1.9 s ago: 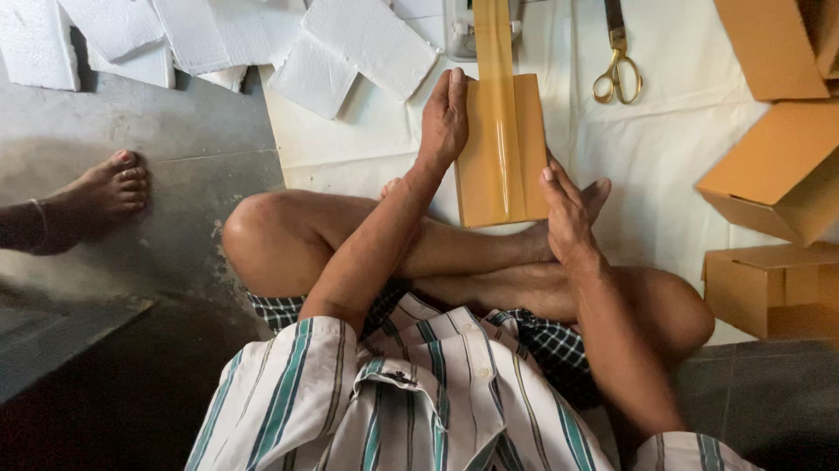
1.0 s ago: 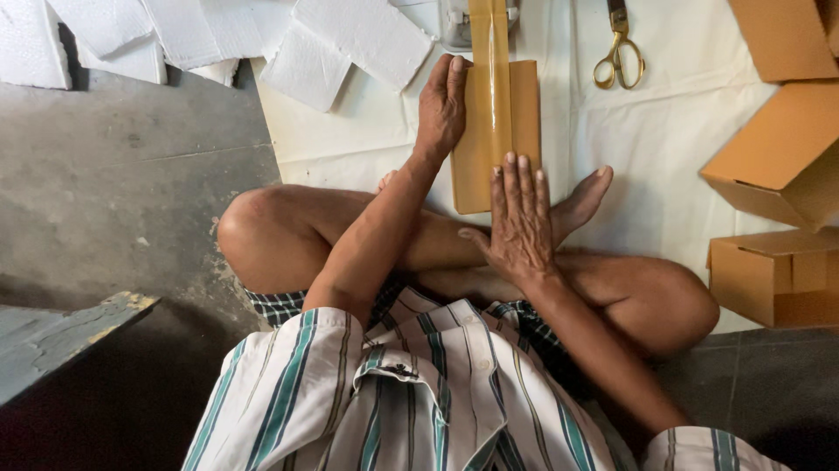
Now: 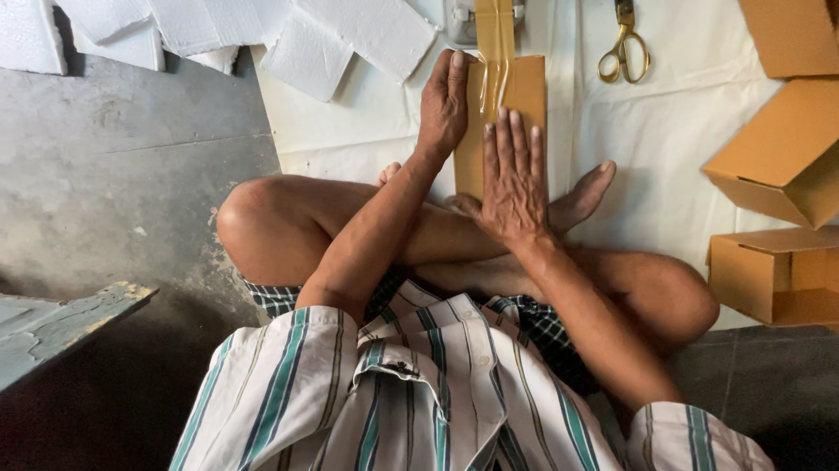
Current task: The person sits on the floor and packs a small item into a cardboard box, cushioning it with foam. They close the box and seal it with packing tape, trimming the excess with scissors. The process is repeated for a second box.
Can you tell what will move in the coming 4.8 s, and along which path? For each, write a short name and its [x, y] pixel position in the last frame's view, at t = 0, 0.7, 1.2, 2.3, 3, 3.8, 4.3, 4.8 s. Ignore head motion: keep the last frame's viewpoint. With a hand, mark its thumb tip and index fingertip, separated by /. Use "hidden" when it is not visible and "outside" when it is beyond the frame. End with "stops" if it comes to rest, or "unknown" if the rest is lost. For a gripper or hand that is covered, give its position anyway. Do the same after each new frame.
brown cardboard box: [501, 128] [505, 135] [504, 148] [496, 148] [491, 133] stops
brown packing tape: [494, 31] [498, 32] [496, 34] [494, 35] [495, 13] [495, 25] stops
left hand: [459, 55]/[476, 69] [459, 57]/[473, 69] [513, 100]/[478, 80] [441, 13]/[496, 51] [483, 24]/[474, 62] [521, 85]/[504, 75] [510, 64]/[489, 74] [500, 54]/[493, 79]
right hand: [450, 197]/[495, 122] [535, 127]/[588, 88] [492, 207]/[499, 194] [496, 186]/[497, 154] [480, 182]/[514, 134] [474, 188]/[510, 132] stops

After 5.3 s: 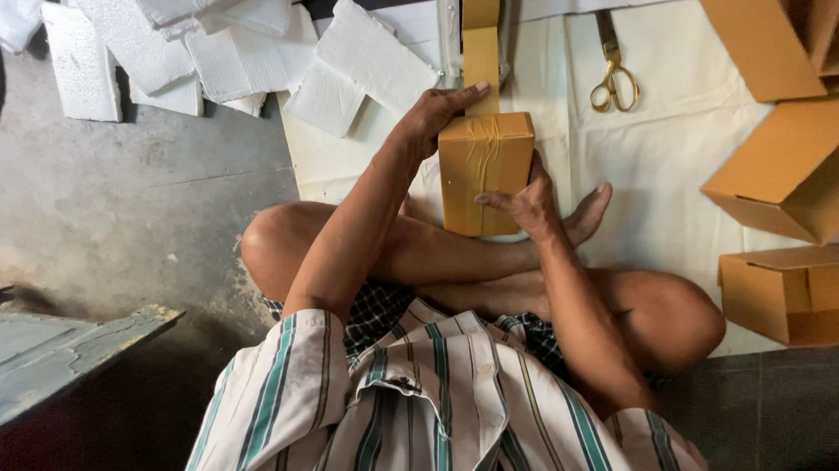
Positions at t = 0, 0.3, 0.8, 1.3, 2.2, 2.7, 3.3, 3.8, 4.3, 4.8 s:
brown cardboard box: [485, 173] [486, 172] [490, 171] [490, 167] [495, 171] [494, 172] [497, 174] [495, 174] [489, 198] [506, 274]
gold-handled scissors: [612, 63] [612, 63] [612, 63] [614, 55] [612, 117] [586, 97] [556, 95] [542, 92] [581, 116] [597, 163]
left hand: [480, 86]/[486, 100] [477, 73]/[482, 101] [490, 106]/[489, 117] [487, 101]/[487, 116] [490, 102]/[491, 107] [490, 104]/[489, 117] [489, 106]/[485, 126] [488, 109]/[482, 126] [482, 154]/[476, 174] [499, 257]/[482, 220]
right hand: [474, 197]/[506, 144] [476, 198]/[504, 144] [498, 183]/[512, 149] [605, 102]/[631, 89] [627, 150]/[630, 150] [623, 133]/[633, 121] [586, 129]/[595, 116] [572, 125]/[584, 112] [613, 146]/[614, 131] [490, 307]/[537, 230]

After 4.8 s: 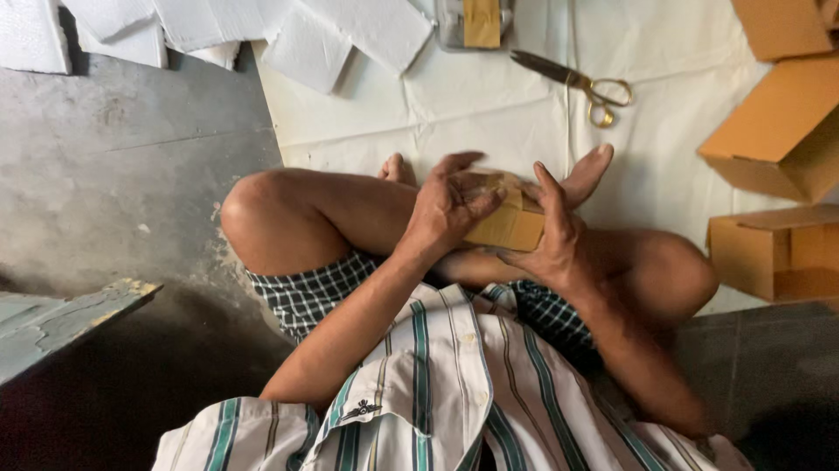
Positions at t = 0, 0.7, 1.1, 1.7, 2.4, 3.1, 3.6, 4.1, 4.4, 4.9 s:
brown cardboard box: [505, 216] [501, 192] [523, 217] [496, 253] [496, 250] [510, 352] [500, 279] [500, 246] [504, 262] [494, 266]
left hand: [496, 197]/[478, 162] [456, 204]/[447, 175] [462, 229]/[453, 190] [431, 242]/[429, 216] [458, 185]/[434, 175] [419, 259]/[444, 197] [423, 200]/[426, 181] [438, 190]/[442, 161] [443, 192]/[434, 192] [447, 210]/[463, 212]
right hand: [489, 252]/[536, 166] [512, 219]/[538, 191] [524, 223]/[533, 190] [600, 226]/[579, 203] [546, 202]/[557, 204] [596, 331]/[620, 269] [561, 246]/[562, 204] [425, 291]/[460, 191] [426, 292]/[466, 198] [467, 293]/[492, 219]

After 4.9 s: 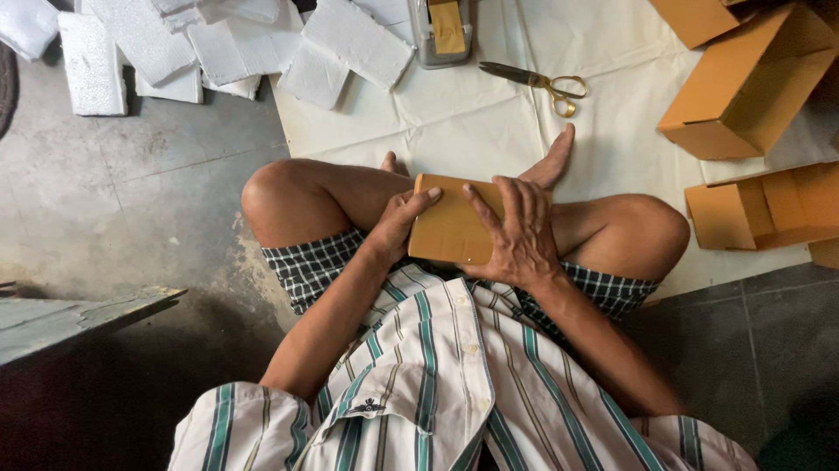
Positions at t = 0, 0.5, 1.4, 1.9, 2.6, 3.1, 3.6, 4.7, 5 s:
brown cardboard box: [475, 222] [488, 224] [499, 227] outside outside hidden hidden hidden hidden
brown cardboard box: [768, 207] [768, 207] [768, 207] [768, 207] [768, 207] [816, 226] [576, 79] [363, 62] [352, 72]
left hand: [435, 192]/[452, 200] [431, 189]/[451, 188] [451, 186]/[440, 182] [465, 201]/[461, 200] [457, 209]/[457, 204] [454, 210]/[453, 202] [420, 174]/[422, 172] [233, 53]/[225, 81] [281, 49]/[285, 63]
right hand: [460, 265]/[470, 185] [444, 268]/[470, 177] [526, 223]/[543, 208] outside [808, 244]/[830, 256] [741, 185]/[744, 186] [684, 196]/[668, 194] [538, 138]/[545, 135] [532, 136]/[541, 127]

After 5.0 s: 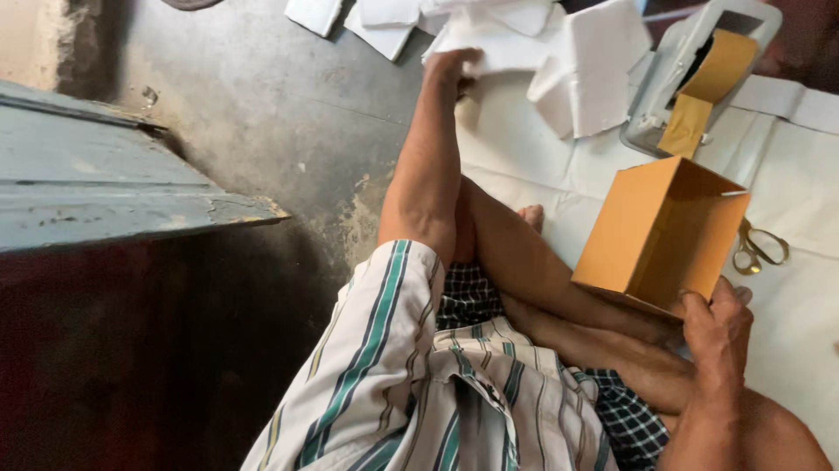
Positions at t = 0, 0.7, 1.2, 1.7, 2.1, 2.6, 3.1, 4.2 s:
brown cardboard box: [662, 238] [669, 216] [670, 208] [686, 277] [746, 252] [765, 283] [789, 284] [742, 264]
white foam slab: [388, 10] outside [409, 38] [456, 116] [682, 286] [711, 285] [746, 270] [683, 229]
left hand: [480, 53]/[473, 65] [426, 30]/outside [372, 51]/[414, 63] [367, 139]/[451, 126] [597, 261]/[586, 250] [630, 243]/[645, 219] [660, 298]/[664, 258] [631, 270]/[679, 235]
right hand: [689, 288]/[701, 282] [689, 292]/[702, 288] [679, 285]/[695, 274] [670, 300]/[683, 278] [676, 292]/[697, 272] [683, 299]/[690, 272] [677, 301]/[713, 273] [672, 299]/[692, 290]

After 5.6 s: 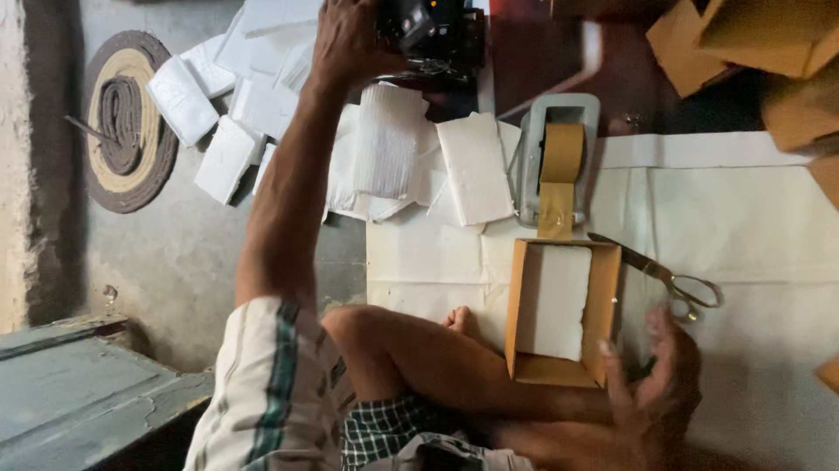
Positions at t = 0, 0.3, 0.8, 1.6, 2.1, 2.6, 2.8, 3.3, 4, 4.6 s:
brown cardboard box: [564, 311] [564, 311] [564, 311] [564, 311] [564, 311] [489, 274] [506, 291] [509, 278] [533, 295] [525, 314]
flat black and white product pack: hidden [459, 283] [510, 370] [488, 361] [606, 374] [554, 342] [533, 332] [505, 290] [522, 275] [524, 297]
right hand: [606, 346]/[637, 321] [549, 333]/[531, 294] [550, 399]/[542, 368] [481, 414]/[490, 379] [550, 418]/[572, 366] [590, 412]/[540, 334] [565, 367]/[519, 321] [472, 332]/[532, 293] [484, 308]/[552, 285] [547, 360]/[547, 342]

